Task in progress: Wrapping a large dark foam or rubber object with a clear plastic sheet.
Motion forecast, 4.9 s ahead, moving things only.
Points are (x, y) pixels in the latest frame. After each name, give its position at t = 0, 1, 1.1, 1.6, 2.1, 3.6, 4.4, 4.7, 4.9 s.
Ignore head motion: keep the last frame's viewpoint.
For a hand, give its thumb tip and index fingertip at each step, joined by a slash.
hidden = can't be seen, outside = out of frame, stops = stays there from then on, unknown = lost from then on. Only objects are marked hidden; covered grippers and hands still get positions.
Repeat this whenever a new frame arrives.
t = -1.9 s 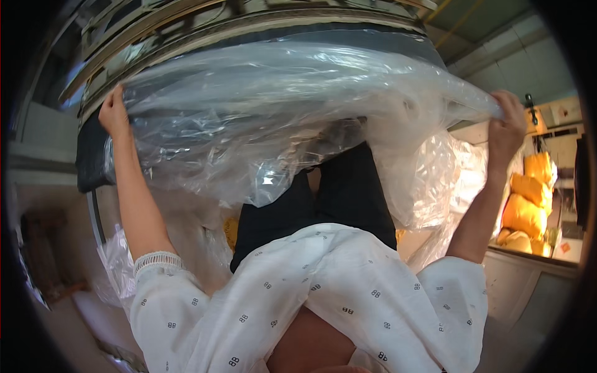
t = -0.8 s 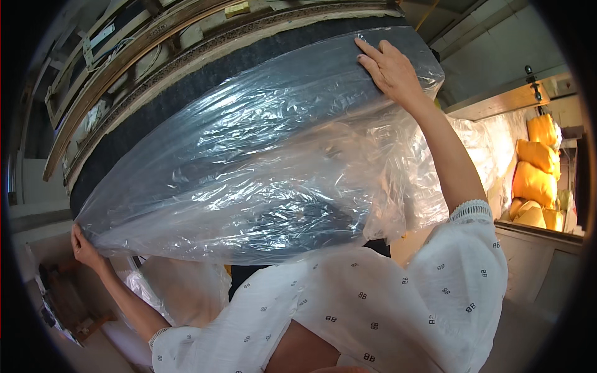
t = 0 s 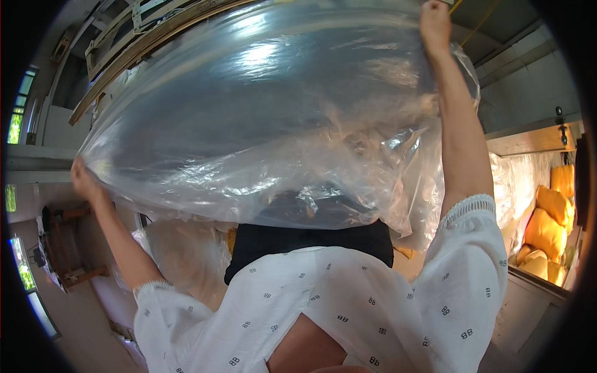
clear plastic sheet: (271, 121) (284, 111) (285, 111) (280, 116) (293, 148) (327, 150) (325, 130) (263, 132) (241, 140)
left hand: (79, 160)/(80, 156) (100, 120)/(104, 121) (98, 121)/(103, 122) (58, 167)/(59, 161) (97, 237)/(88, 232) (143, 82)/(143, 78) (85, 175)/(83, 177) (103, 126)/(105, 127) (103, 124)/(106, 124)
right hand: (421, 2)/(426, 3) (420, 16)/(428, 21) (425, 15)/(430, 21) (410, 36)/(401, 42) (362, 63)/(355, 54) (472, 168)/(474, 168) (430, 52)/(436, 41) (463, 54)/(459, 56) outside

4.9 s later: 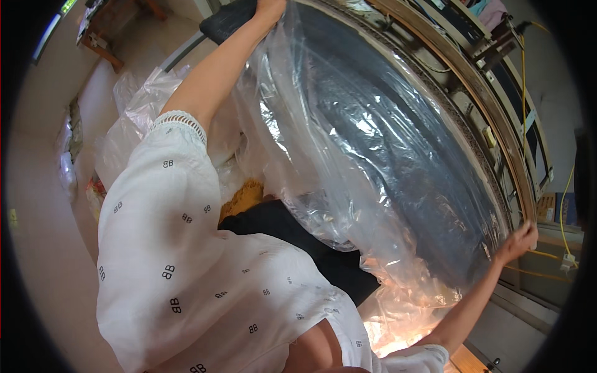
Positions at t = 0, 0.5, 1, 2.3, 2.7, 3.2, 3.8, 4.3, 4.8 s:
clear plastic sheet: (364, 159) (328, 146) (384, 207) (383, 195) (390, 201) (389, 173) (396, 168) (399, 167) (404, 183)
left hand: outside outside outside (145, 12)/(148, 14) (122, 51)/(125, 49) outside outside outside outside
right hand: (524, 218)/(527, 216) (288, 50)/(290, 47) outside (473, 241)/(485, 230) (494, 218)/(496, 215) (510, 240)/(510, 239) (513, 234)/(513, 237) (519, 241)/(518, 249) (486, 258)/(491, 259)

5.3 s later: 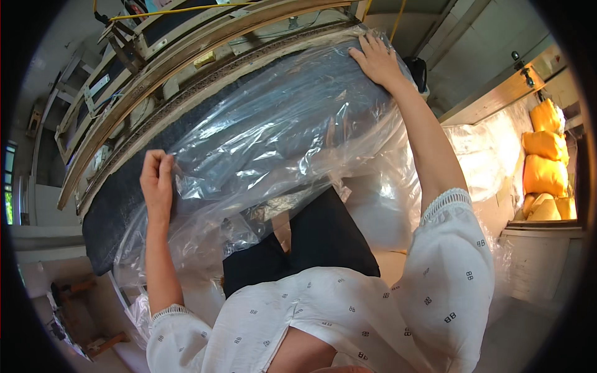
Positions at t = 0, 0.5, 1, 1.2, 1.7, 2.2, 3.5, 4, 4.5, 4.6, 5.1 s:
clear plastic sheet: (275, 149) (234, 183) (243, 182) (226, 175) (213, 160) (211, 155) (224, 183) (202, 256) (260, 190) (264, 184) (262, 161)
left hand: (173, 162)/(169, 161) (126, 277)/(123, 279) (168, 297)/(166, 296) (123, 278)/(124, 274) (96, 178)/(98, 176) (98, 178)/(97, 185) (151, 218)/(150, 208) (233, 185)/(237, 146) (61, 181)/(64, 184) (82, 190)/(87, 191) (84, 247)/(83, 249)
right hand: (350, 55)/(364, 38) (299, 114)/(295, 82) (291, 65)/(292, 57) (291, 30)/(291, 30) (305, 33)/(309, 32) (313, 28)/(330, 26) (328, 74)/(330, 70) (295, 185)/(274, 163) (433, 144)/(433, 143) (469, 105)/(469, 102) (356, 61)/(365, 42)

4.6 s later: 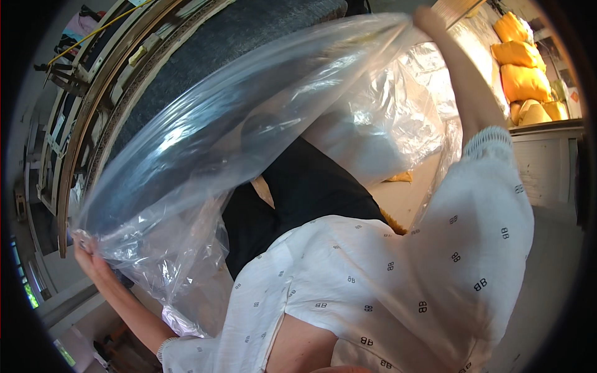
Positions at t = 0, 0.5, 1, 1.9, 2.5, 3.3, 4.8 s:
clear plastic sheet: (219, 140) (221, 126) (215, 113) (233, 92) (275, 74) (172, 135) (148, 184)
clear plastic sheet: hidden hidden hidden (373, 119) (420, 128) (239, 214) (217, 228)
left hand: (75, 226)/(79, 225) (100, 283)/(100, 286) (116, 181)/(115, 168) (132, 133)/(130, 118) (361, 123)/(353, 81) (77, 218)/(67, 224) (92, 229)/(95, 227)
right hand: (420, 14)/(420, 13) (282, 2)/outside outside (388, 113)/(387, 114) (389, 118)/(387, 109) (278, 305)/(252, 292) (168, 175)/(147, 159)

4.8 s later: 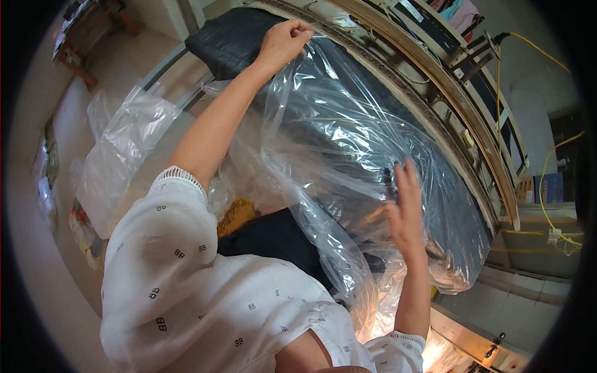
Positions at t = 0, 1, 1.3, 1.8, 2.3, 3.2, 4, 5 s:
clear plastic sheet: (364, 140) (369, 160) (375, 171) (391, 160) (381, 150) (387, 165) (405, 201) (396, 201)
clear plastic sheet: (312, 214) (302, 188) (292, 197) (311, 179) (298, 159) (324, 226) (357, 246) (349, 239)
left hand: (308, 35)/(306, 37) (217, 84)/(218, 80) (221, 17)/(223, 20) (278, 9)/(278, 13) (282, 8)/(281, 9) (271, 2)/(269, 2) (212, 4)/(208, 4) (141, 14)/(145, 11)
right hand: (394, 195)/(406, 166) (475, 229)/(485, 222) (478, 234)/(482, 234) (491, 208)/(496, 209) (335, 47)/(317, 62) (365, 345)/(367, 343) (453, 286)/(472, 275) (474, 228)/(478, 222)

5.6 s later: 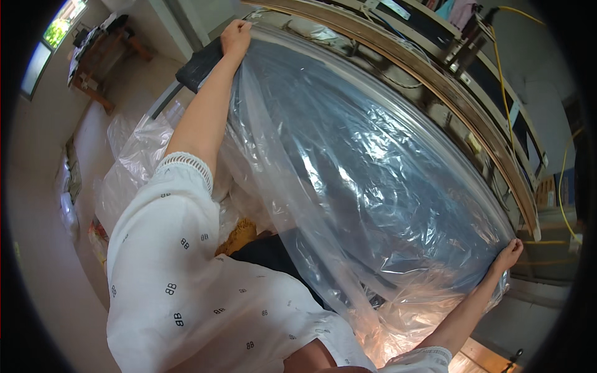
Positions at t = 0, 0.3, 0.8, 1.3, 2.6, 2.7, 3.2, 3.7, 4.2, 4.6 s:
clear plastic sheet: (373, 168) (382, 160) (376, 154) (395, 192) (403, 248) (410, 227) (398, 185) (397, 186) (393, 182) (395, 201)
clear plastic sheet: (312, 219) (317, 207) (316, 193) (344, 231) (350, 292) (348, 281) (331, 241) (341, 239) (338, 238) (334, 240)
left hand: (254, 24)/(250, 25) (265, 19)/(261, 20) (242, 21)/(239, 21) (187, 16)/(185, 11) (192, 129)/(196, 122) (196, 96)/(201, 91) (287, 27)/(281, 27) (286, 28)/(274, 33) (268, 22)/(267, 24) (405, 122)/(404, 113)
right hand: (516, 243)/(517, 243) (518, 238)/(517, 240) (524, 240)/(523, 242) (501, 264)/(509, 259) (495, 250)/(497, 247) (513, 241)/(511, 238) (511, 227)/(511, 228) (512, 228)/(515, 236) (499, 234)/(501, 238) (510, 275)/(519, 268)

